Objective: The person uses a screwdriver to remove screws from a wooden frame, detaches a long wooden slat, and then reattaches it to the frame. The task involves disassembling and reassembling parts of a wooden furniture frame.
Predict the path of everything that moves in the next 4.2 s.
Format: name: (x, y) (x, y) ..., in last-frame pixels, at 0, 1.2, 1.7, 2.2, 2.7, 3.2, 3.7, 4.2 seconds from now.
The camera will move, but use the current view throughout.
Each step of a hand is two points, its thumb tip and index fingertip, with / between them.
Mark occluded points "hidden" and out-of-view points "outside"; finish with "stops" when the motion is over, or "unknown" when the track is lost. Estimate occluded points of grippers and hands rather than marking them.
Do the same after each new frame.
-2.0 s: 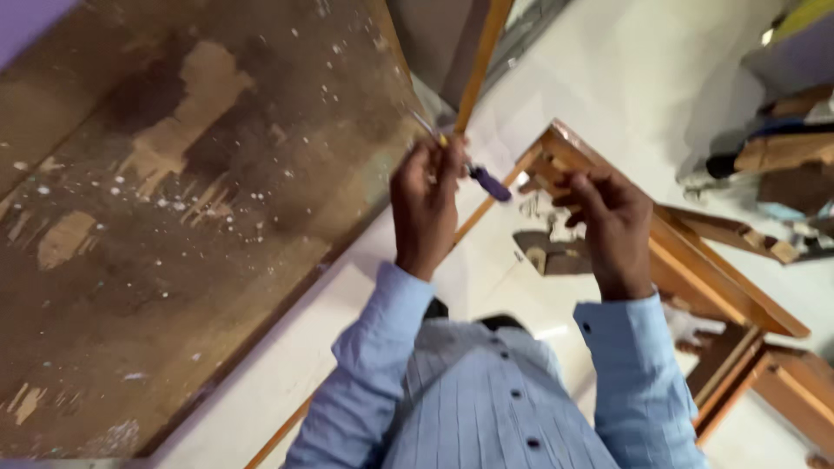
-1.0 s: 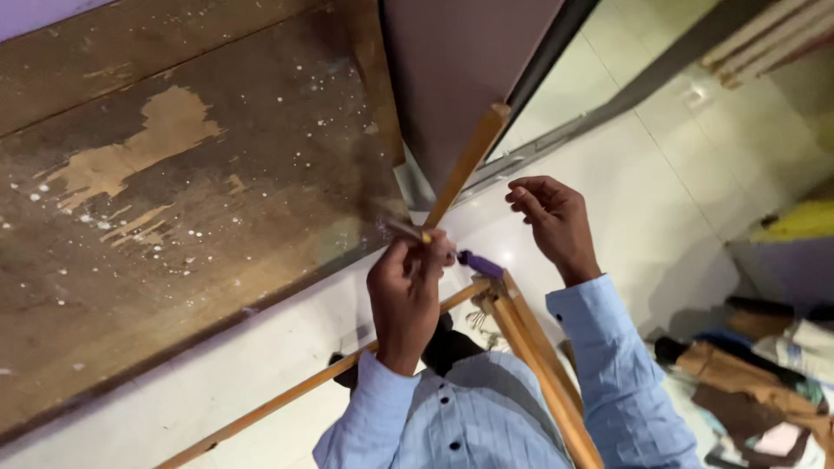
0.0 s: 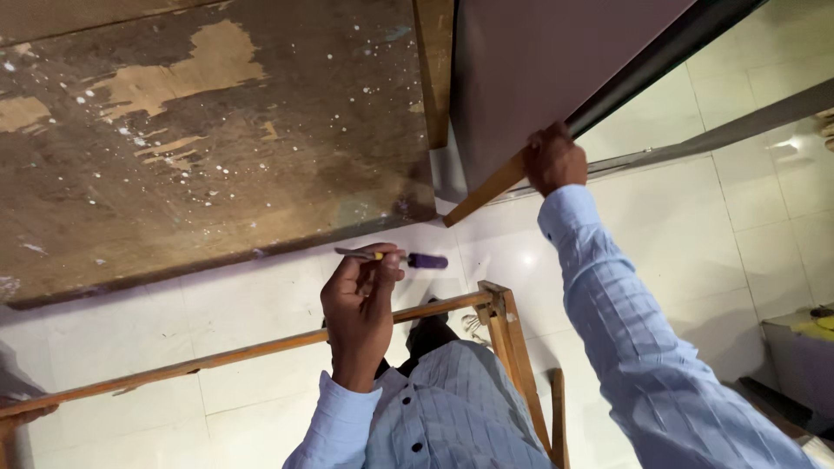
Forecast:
purple-handled screwdriver: (394, 258) (399, 284) (406, 282) (392, 292) (399, 296) (404, 293) stops
left hand: (394, 259)/(396, 253) (401, 281)/(403, 279) (409, 276)/(411, 277) (395, 286)/(398, 286) (402, 291)/(405, 290) (407, 289)/(409, 287) (404, 288)/(406, 288) (403, 291)/(409, 279)
right hand: (528, 146)/(530, 143) (540, 142)/(559, 138) (544, 150)/(568, 133) (545, 154)/(571, 136) (555, 132)/(579, 134) (541, 158)/(556, 134) (534, 159)/(556, 131) (545, 163)/(585, 139)

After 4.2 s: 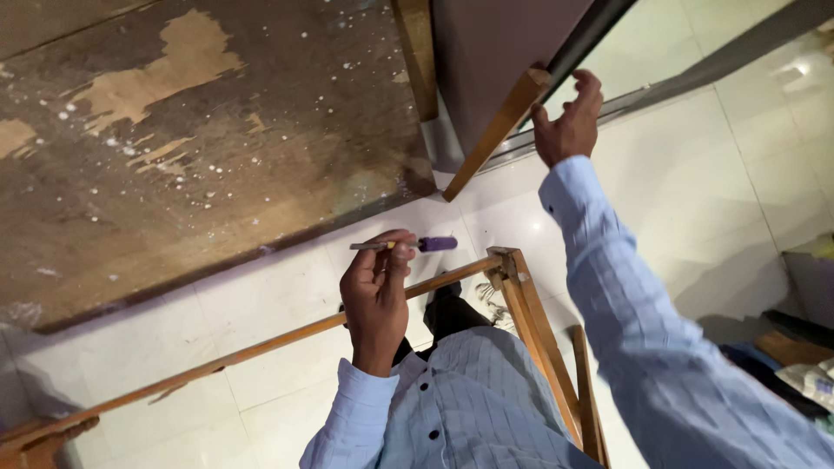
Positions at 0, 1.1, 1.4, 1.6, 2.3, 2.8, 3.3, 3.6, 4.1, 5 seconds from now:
purple-handled screwdriver: (404, 245) (408, 355) (418, 372) (447, 383) (633, 333) (640, 291) (607, 271) (644, 295) (614, 333) (558, 454)
left hand: (403, 246)/(408, 235) (403, 367)/(407, 350) (399, 378)/(412, 359) (425, 369)/(435, 353) (556, 321)/(554, 309) (570, 246)/(567, 237) (591, 249)/(590, 250) (588, 266)/(588, 266) (625, 342)/(615, 344) (513, 449)/(518, 438)
right hand: (537, 104)/(577, 71) (432, 362)/(423, 359) (457, 382)/(449, 371) (481, 387)/(471, 377) (617, 373)/(628, 353) (629, 332)/(633, 313) (584, 308)/(618, 288) (616, 331)/(640, 313) (600, 367)/(611, 355) outside

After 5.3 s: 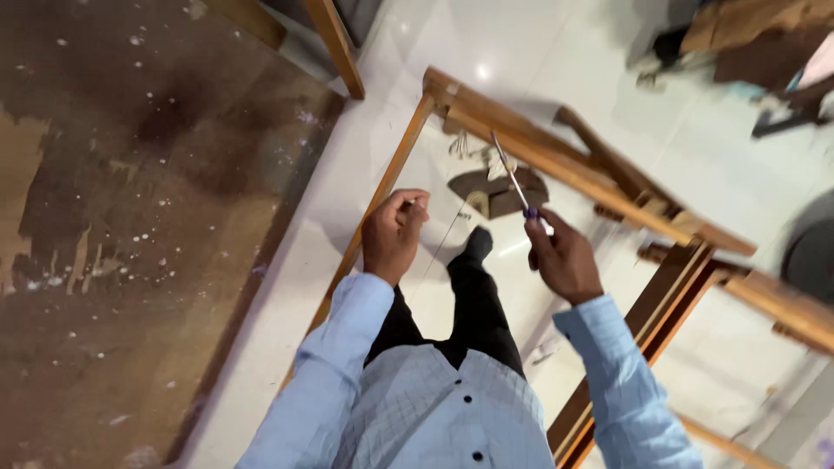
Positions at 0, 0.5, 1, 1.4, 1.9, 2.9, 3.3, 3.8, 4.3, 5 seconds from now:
purple-handled screwdriver: (516, 185) (455, 160) (449, 121) (444, 117) (447, 144) (443, 139) (447, 130) (468, 134) (460, 129) (464, 127)
left hand: (425, 205)/(425, 204) (400, 194)/(392, 182) (407, 180)/(392, 166) (406, 166)/(395, 161) stops
right hand: (530, 227)/(531, 215) (460, 179)/(467, 168) (453, 134)/(455, 125) (451, 128)/(455, 127) (453, 164)/(455, 160) (450, 155)/(453, 150) (457, 146)/(463, 140) (474, 152)/(479, 141) (470, 143)/(470, 134) (477, 140)/(472, 129)

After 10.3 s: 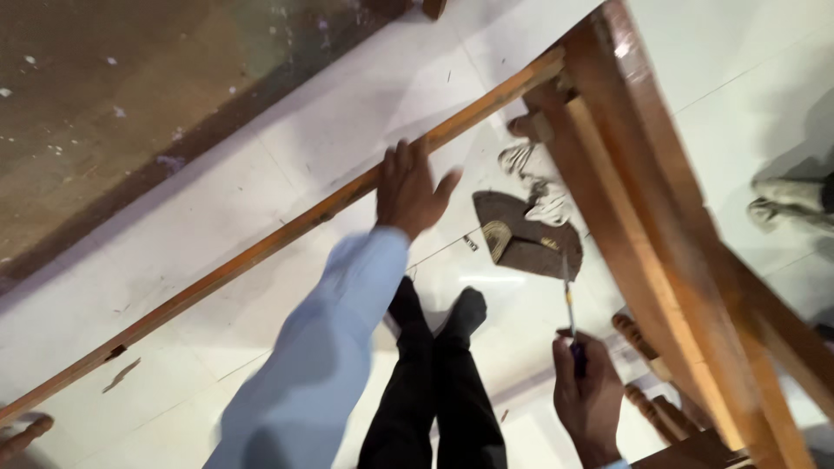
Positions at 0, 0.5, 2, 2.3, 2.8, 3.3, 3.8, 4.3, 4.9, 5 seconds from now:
purple-handled screwdriver: (571, 313) (522, 410) outside outside outside outside outside outside outside outside
left hand: (461, 167)/(425, 137) outside/(349, 439) outside outside outside outside outside outside outside outside
right hand: (557, 345)/(566, 335) (537, 450)/(545, 423) outside outside outside outside outside outside outside outside

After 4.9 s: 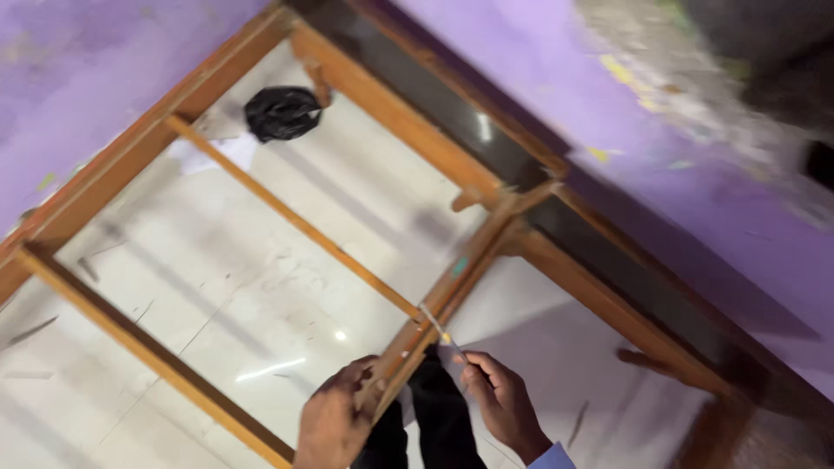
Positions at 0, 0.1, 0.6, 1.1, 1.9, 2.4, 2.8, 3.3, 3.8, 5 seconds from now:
purple-handled screwdriver: (451, 345) (430, 329) (394, 303) (360, 313) (366, 318) (365, 323) (367, 321) (373, 331) (372, 354) (320, 314)
long wooden slat: (296, 220) (296, 220) (296, 220) (296, 220) (294, 218) (291, 217) (299, 224) (318, 246) (362, 300) (367, 299)
left hand: (381, 381)/(373, 351) (377, 368)/(372, 341) (387, 312)/(385, 312) (362, 301)/(380, 310) (374, 317)/(380, 322) (372, 324)/(379, 328) (373, 322)/(382, 327) (379, 332)/(389, 335) (397, 352)/(393, 365) (369, 331)/(343, 343)
right hand: (467, 365)/(458, 357) (444, 350)/(435, 339) (402, 320)/(402, 309) (382, 317)/(384, 316) (385, 303)/(392, 286) (383, 300)/(389, 286) (377, 301)/(382, 291) (397, 325)/(396, 309) (392, 346)/(396, 352) (398, 297)/(370, 313)

